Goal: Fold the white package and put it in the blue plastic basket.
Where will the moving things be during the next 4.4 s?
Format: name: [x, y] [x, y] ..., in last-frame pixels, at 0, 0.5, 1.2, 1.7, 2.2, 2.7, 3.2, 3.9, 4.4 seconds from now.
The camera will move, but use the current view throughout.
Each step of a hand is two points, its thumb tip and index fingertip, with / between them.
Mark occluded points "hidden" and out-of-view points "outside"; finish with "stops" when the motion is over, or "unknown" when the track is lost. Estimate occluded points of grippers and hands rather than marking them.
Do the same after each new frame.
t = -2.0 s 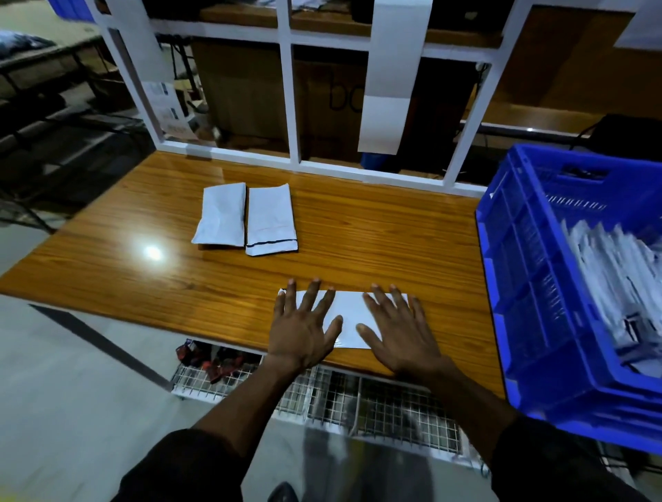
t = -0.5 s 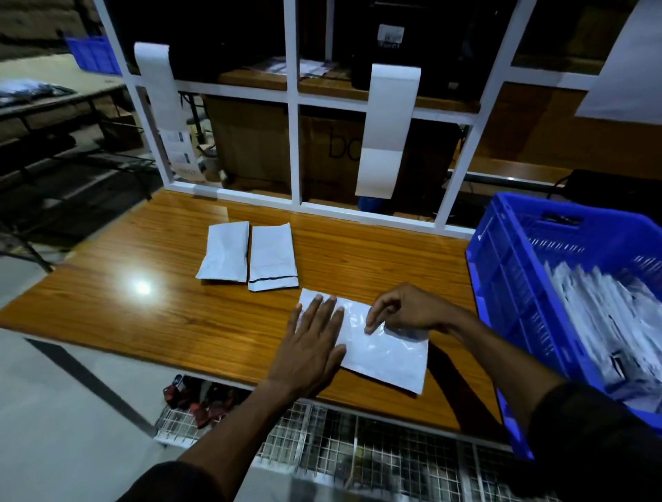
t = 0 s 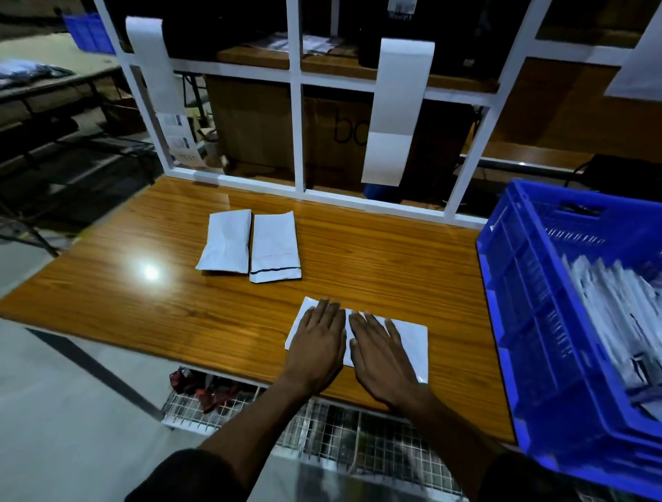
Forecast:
white plastic mailer package: [358, 341] [362, 339] [358, 340] [360, 339] [362, 330] [412, 297] [599, 226] outside outside
left hand: [341, 333]/[338, 320] [349, 336]/[345, 311] [350, 342]/[341, 323] [351, 337]/[342, 308] [329, 352]/[340, 325] [354, 340]/[344, 301] [499, 284]/[494, 257] outside outside
right hand: [356, 340]/[357, 329] [355, 343]/[358, 321] [356, 349]/[356, 318] [375, 368]/[377, 353] [371, 387]/[370, 385] [423, 314]/[405, 292] [622, 239]/[599, 213] outside outside

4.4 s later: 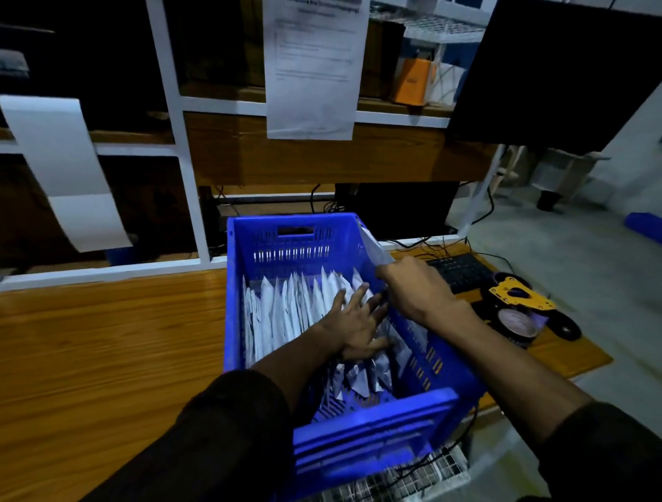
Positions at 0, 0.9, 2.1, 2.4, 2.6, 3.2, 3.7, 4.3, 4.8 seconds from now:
white plastic mailer package: [395, 295] [383, 303] hidden hidden hidden hidden hidden hidden hidden
white package with black stripe: outside outside outside outside outside outside [22, 466] [30, 477] [29, 475]
left hand: [393, 337]/[386, 297] [380, 339]/[372, 324] [97, 291]/[83, 266] outside outside outside outside outside outside
right hand: [389, 285]/[382, 271] [378, 301]/[378, 295] [104, 268]/[119, 256] outside outside outside/[7, 377] outside outside/[10, 448] [17, 471]/[51, 418]

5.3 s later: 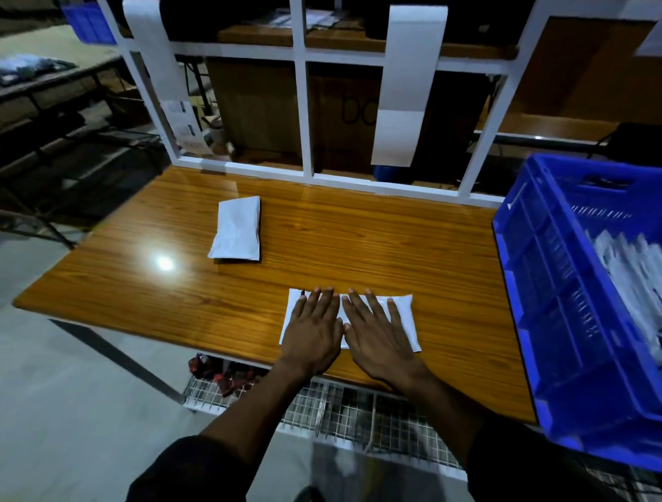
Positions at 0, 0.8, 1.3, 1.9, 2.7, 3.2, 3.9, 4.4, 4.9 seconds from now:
white package with black stripe: [350, 322] [351, 320] [353, 319] [356, 319] [354, 290] [371, 300] stops
left hand: [339, 321]/[332, 303] [336, 319]/[324, 291] [346, 320]/[340, 294] [345, 322]/[330, 289] [326, 312]/[307, 272] [349, 314]/[340, 288] [354, 303]/[348, 281] [357, 304]/[344, 278] [352, 305]/[340, 287]
right hand: [348, 325]/[346, 301] [365, 322]/[368, 292] [355, 323]/[350, 293] [369, 346]/[371, 331] [367, 315]/[358, 307] [392, 284]/[385, 277] [363, 310]/[360, 296] [369, 305]/[382, 277] [376, 301]/[381, 275]

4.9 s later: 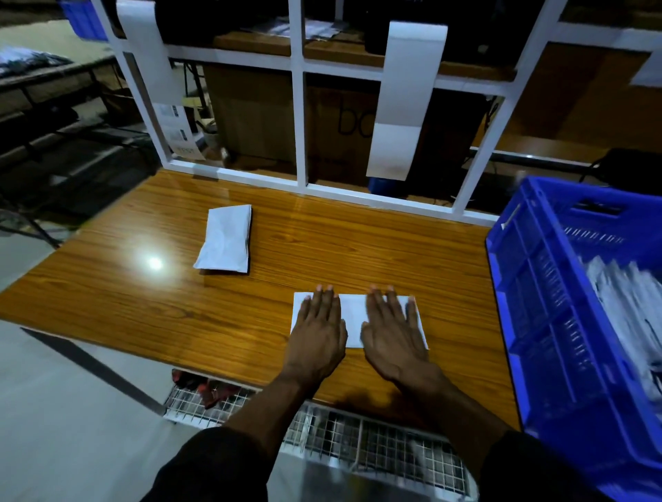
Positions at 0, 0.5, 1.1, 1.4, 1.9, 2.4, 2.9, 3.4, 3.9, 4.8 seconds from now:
white package with black stripe: [357, 321] [363, 320] [361, 320] [359, 318] [359, 318] [412, 292] [593, 236] outside outside outside
left hand: [340, 324]/[329, 304] [341, 324]/[333, 296] [341, 323]/[334, 292] [358, 337]/[338, 301] [327, 349]/[338, 315] [357, 333]/[345, 299] [522, 269]/[517, 239] outside outside outside
right hand: [366, 321]/[371, 292] [381, 326]/[389, 298] [370, 354]/[367, 331] [375, 337]/[373, 332] [371, 364]/[365, 359] [425, 293]/[404, 275] [613, 229]/[599, 211] outside outside outside

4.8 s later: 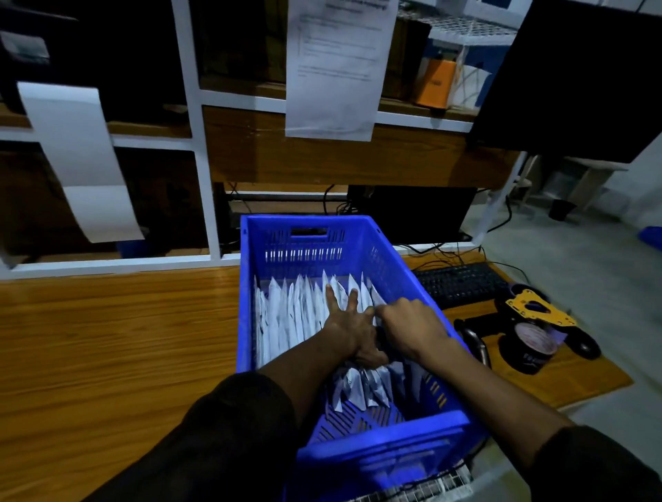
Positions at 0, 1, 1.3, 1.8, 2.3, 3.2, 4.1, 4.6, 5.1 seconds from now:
plain white package: outside outside outside outside [53, 448] [71, 444] [68, 443] [53, 450] [63, 447]
left hand: [391, 355]/[381, 325] outside outside outside [23, 441]/[54, 414] [31, 457]/[45, 412] outside/[16, 430] outside/[4, 424] [16, 457]/[37, 427]
right hand: [384, 326]/[381, 313] [5, 340]/[15, 323] outside outside [71, 436]/[108, 410] [61, 457]/[81, 425] [26, 480]/[57, 449] [63, 452]/[110, 392] [37, 467]/[47, 433]

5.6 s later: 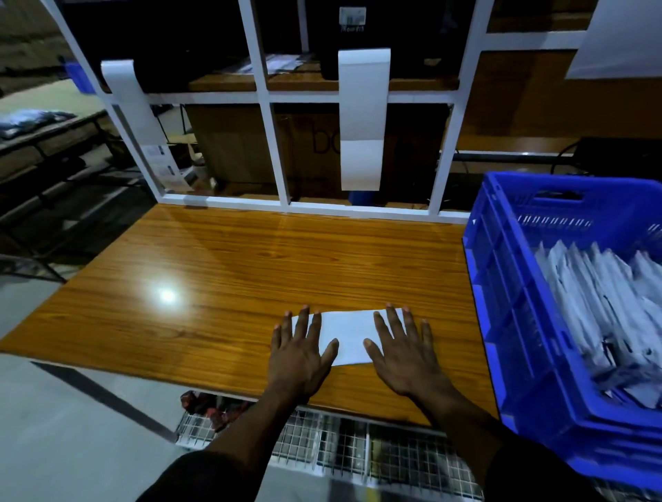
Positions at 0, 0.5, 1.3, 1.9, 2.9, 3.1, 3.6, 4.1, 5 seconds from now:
plain white package: [349, 337] [344, 338] [336, 327] [343, 319] [348, 334] stops
left hand: [334, 340]/[315, 311] [330, 344]/[316, 312] [311, 365]/[315, 329] [317, 325]/[303, 286] [336, 333]/[335, 314] [334, 337]/[335, 316] [340, 338]/[329, 304] [327, 334]/[324, 306] [333, 337]/[329, 308]
right hand: [370, 339]/[378, 310] [349, 353]/[353, 318] [356, 362]/[342, 343] [364, 309]/[348, 312] [345, 345]/[349, 328] [343, 341]/[348, 322] [375, 337]/[380, 309] [337, 343]/[339, 325] [363, 348]/[371, 312]

